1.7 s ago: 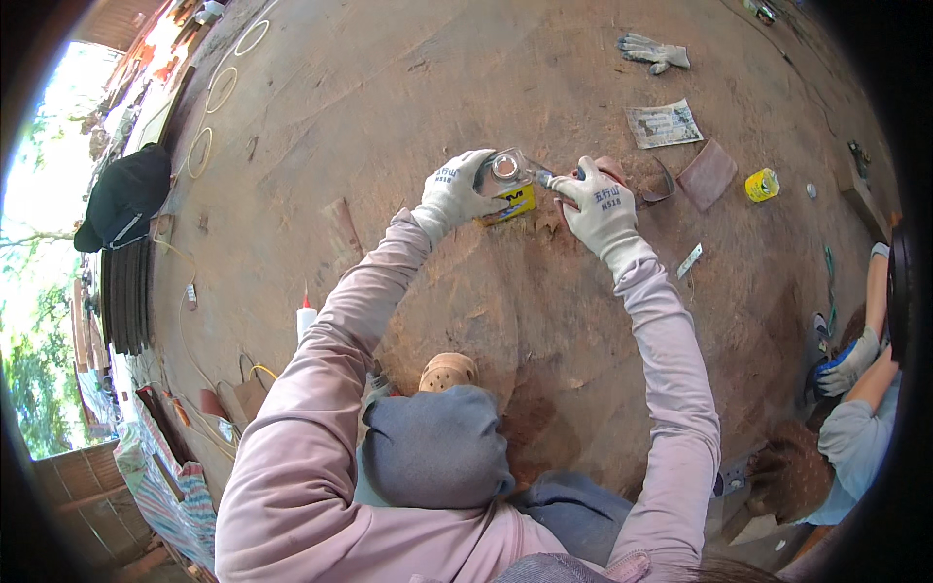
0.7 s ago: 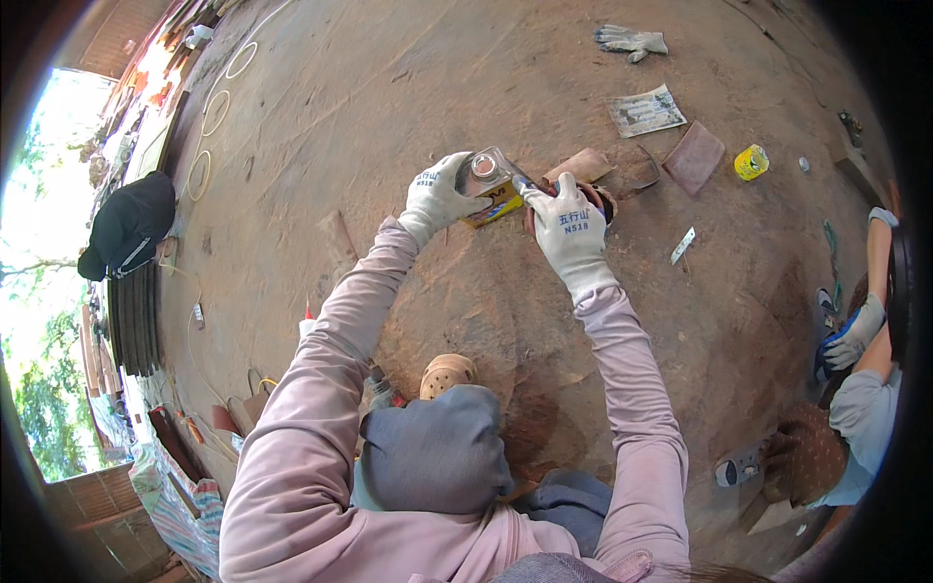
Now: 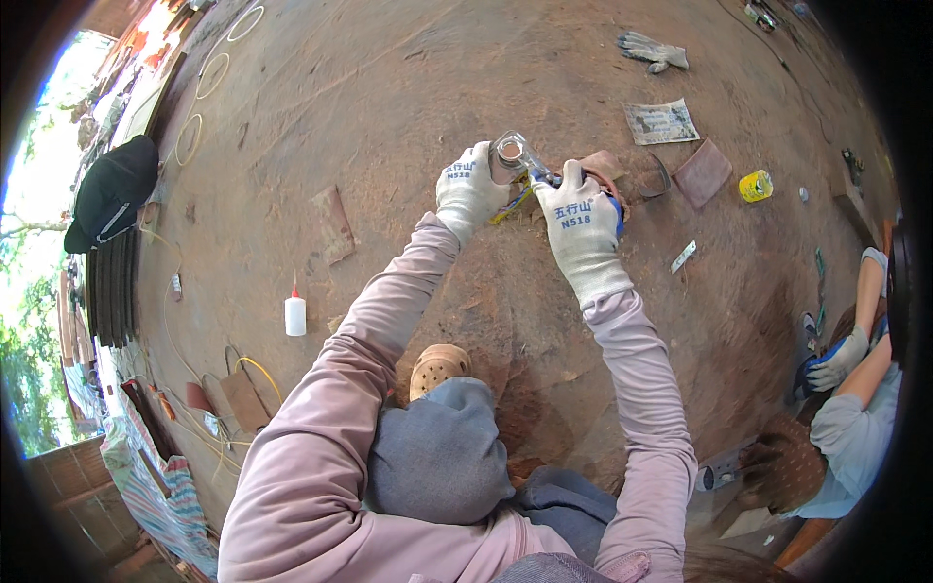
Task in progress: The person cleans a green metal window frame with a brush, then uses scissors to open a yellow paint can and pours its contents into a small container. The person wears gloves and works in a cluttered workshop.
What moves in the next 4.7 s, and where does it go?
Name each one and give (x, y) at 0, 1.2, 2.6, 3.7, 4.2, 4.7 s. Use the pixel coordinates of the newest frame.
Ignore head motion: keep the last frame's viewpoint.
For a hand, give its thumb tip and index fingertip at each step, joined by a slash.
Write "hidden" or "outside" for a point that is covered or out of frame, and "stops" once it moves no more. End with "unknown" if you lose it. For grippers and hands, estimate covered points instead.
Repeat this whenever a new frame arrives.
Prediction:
yellow rectangular metal can: (512, 166) (516, 158) (516, 156) (522, 158) (532, 168) (531, 177)
red-handled scissors: (551, 181) (555, 187) (542, 186) (573, 202) (574, 206) (558, 190)
left hand: (518, 186)/(491, 151) (526, 185)/(488, 157) (526, 188)/(494, 163) (550, 181)/(483, 137) (563, 213)/(484, 146) (513, 195)/(542, 130)
right hand: (543, 190)/(553, 184) (549, 197)/(545, 183) (540, 203)/(543, 190) (567, 215)/(572, 187) (571, 213)/(572, 191) (554, 208)/(552, 188)

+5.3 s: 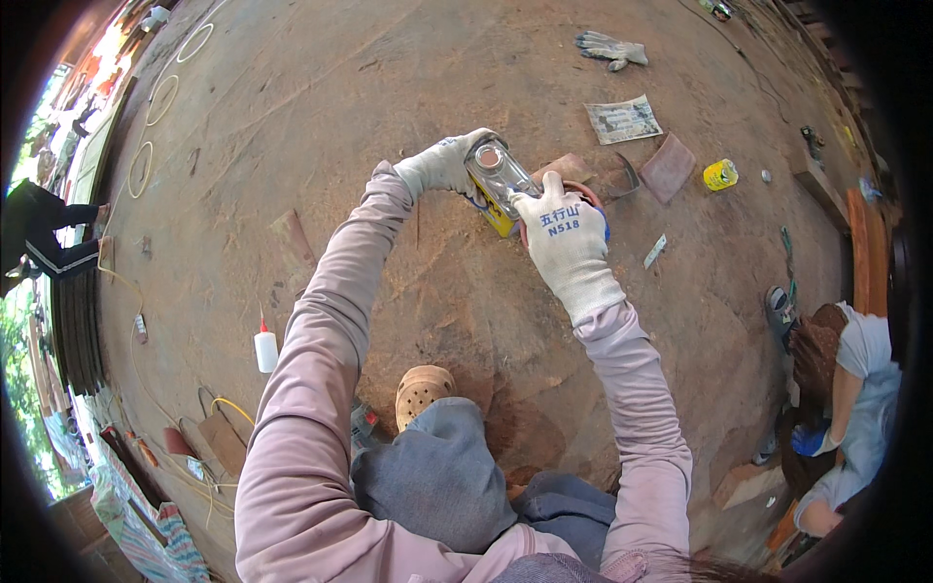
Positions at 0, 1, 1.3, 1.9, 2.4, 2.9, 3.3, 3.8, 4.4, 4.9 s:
yellow rectangular metal can: (499, 182) (494, 182) (495, 180) (485, 170) (483, 178) (480, 171) (475, 167) (474, 164) stops
red-handled scissors: (532, 197) (529, 173) (534, 194) (520, 199) (656, 215) (553, 227) (527, 204) (525, 189) (522, 182) (523, 182)
left hand: (482, 205)/(501, 146) (481, 204)/(500, 144) (482, 199)/(498, 143) (475, 195)/(488, 139) (474, 194)/(459, 146) (488, 192)/(455, 156) stops
right hand: (532, 209)/(524, 198) (538, 193)/(527, 185) (528, 209)/(518, 192) (511, 208)/(512, 184) (647, 228)/(658, 199) (550, 244)/(549, 218) (522, 219)/(518, 203) (523, 215)/(519, 203) (520, 209)/(519, 198) (523, 207)/(524, 195)

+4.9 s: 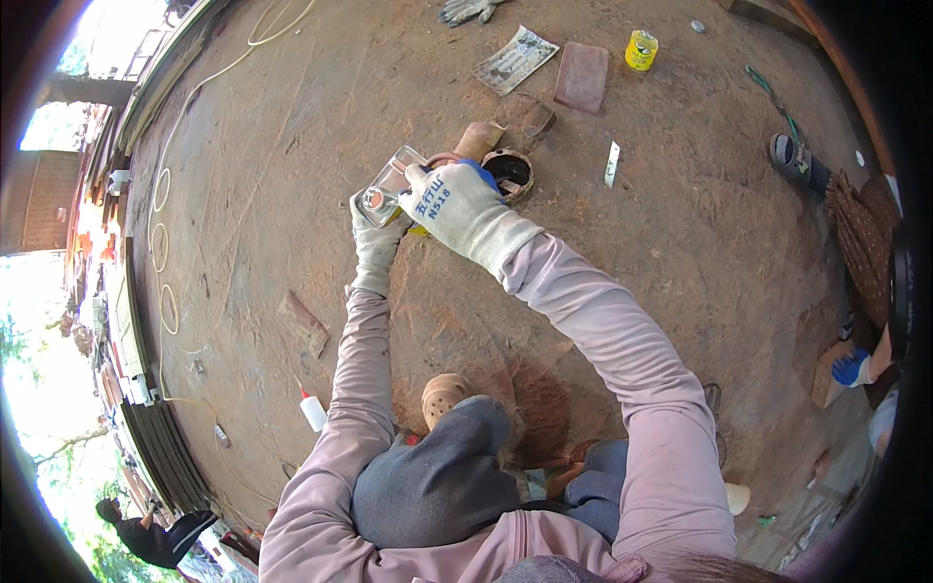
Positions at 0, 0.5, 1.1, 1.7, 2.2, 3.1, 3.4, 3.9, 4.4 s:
yellow rectangular metal can: (389, 187) (394, 191) (402, 184) (408, 184) (398, 188) (440, 187) (421, 176) (412, 174) (403, 178)
red-handled scissors: (420, 182) (426, 189) (432, 187) (430, 188) (416, 165) (386, 230) (458, 187) (441, 174) (427, 147)
left hand: (416, 208)/(377, 191) (415, 208)/(376, 191) (423, 205)/(382, 187) (429, 204)/(388, 188) (425, 207)/(386, 180) (416, 202)/(402, 181) (436, 203)/(396, 170) (432, 198)/(392, 169) (427, 199)/(392, 169)
right hand: (433, 204)/(428, 193) (437, 199)/(424, 189) (441, 205)/(430, 192) (441, 206)/(433, 196) (439, 194)/(428, 188) (407, 237)/(387, 213) (464, 200)/(454, 192) (447, 185)/(438, 179) (437, 172)/(432, 169)

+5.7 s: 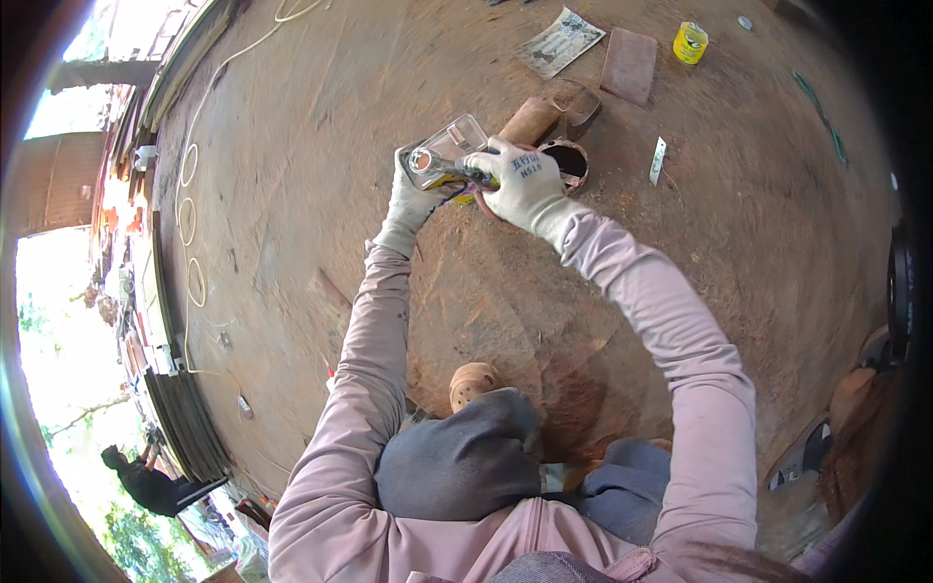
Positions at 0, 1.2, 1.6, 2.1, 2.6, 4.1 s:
red-handled scissors: (480, 176) (481, 165) (480, 167) (474, 166) (466, 146) (474, 192)
right hand: (481, 188)/(471, 164) (488, 183)/(473, 160) (488, 178)/(476, 169) (491, 177)/(477, 169) (482, 171)/(474, 164) (480, 207)/(471, 179)

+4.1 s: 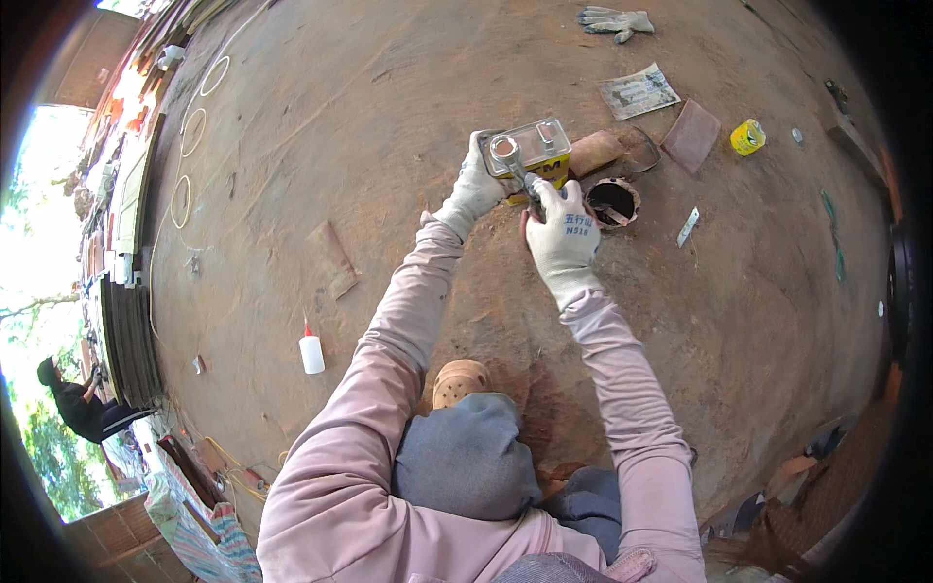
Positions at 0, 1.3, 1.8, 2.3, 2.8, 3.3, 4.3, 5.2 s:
red-handled scissors: (534, 198) (543, 192) (561, 195) (561, 195) (561, 242) (558, 271) (558, 239) (569, 214)
left hand: (528, 183)/(498, 139) (531, 182)/(497, 138) (541, 181)/(501, 143) (549, 179)/(504, 144) (516, 210)/(526, 201) (545, 247)/(562, 239) (519, 218)/(490, 181) (550, 185)/(513, 143)
right hand: (533, 214)/(535, 186) (542, 205)/(539, 183) (556, 213)/(558, 182) (562, 212)/(559, 185) (552, 234)/(546, 225) (564, 287)/(571, 240) (548, 243)/(556, 189) (566, 208)/(551, 179)

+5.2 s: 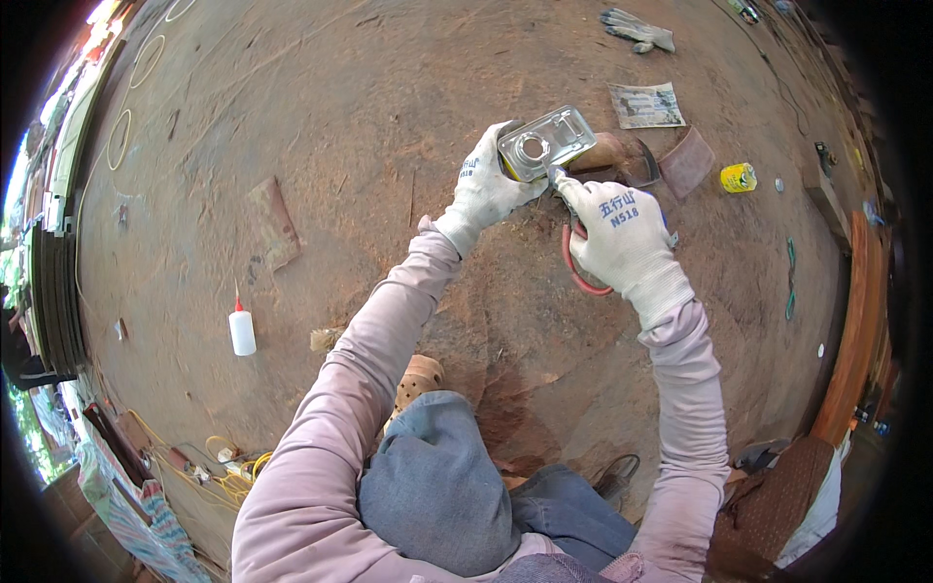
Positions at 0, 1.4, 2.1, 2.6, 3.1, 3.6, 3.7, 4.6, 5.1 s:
yellow rectangular metal can: (545, 144) (540, 137) (545, 143) (551, 147) (551, 148) (552, 147) (552, 147) (558, 160) (558, 161)
red-handled scissors: (576, 223) (527, 214) (532, 219) (577, 233) (572, 236) (568, 233) (573, 232) (591, 234) (584, 233)
left hand: (550, 183)/(518, 128) (542, 170)/(505, 123) (545, 175)/(510, 127) (566, 180)/(509, 132) (566, 181)/(515, 132) (563, 183)/(516, 127) (563, 182)/(515, 127) (519, 161)/(578, 103) (530, 173)/(593, 120)
right hand: (574, 217)/(564, 181) (516, 217)/(533, 183) (520, 219)/(534, 186) (569, 229)/(566, 192) (565, 232)/(562, 196) (562, 236)/(564, 194) (570, 233)/(564, 190) (588, 241)/(587, 200) (581, 234)/(580, 197)

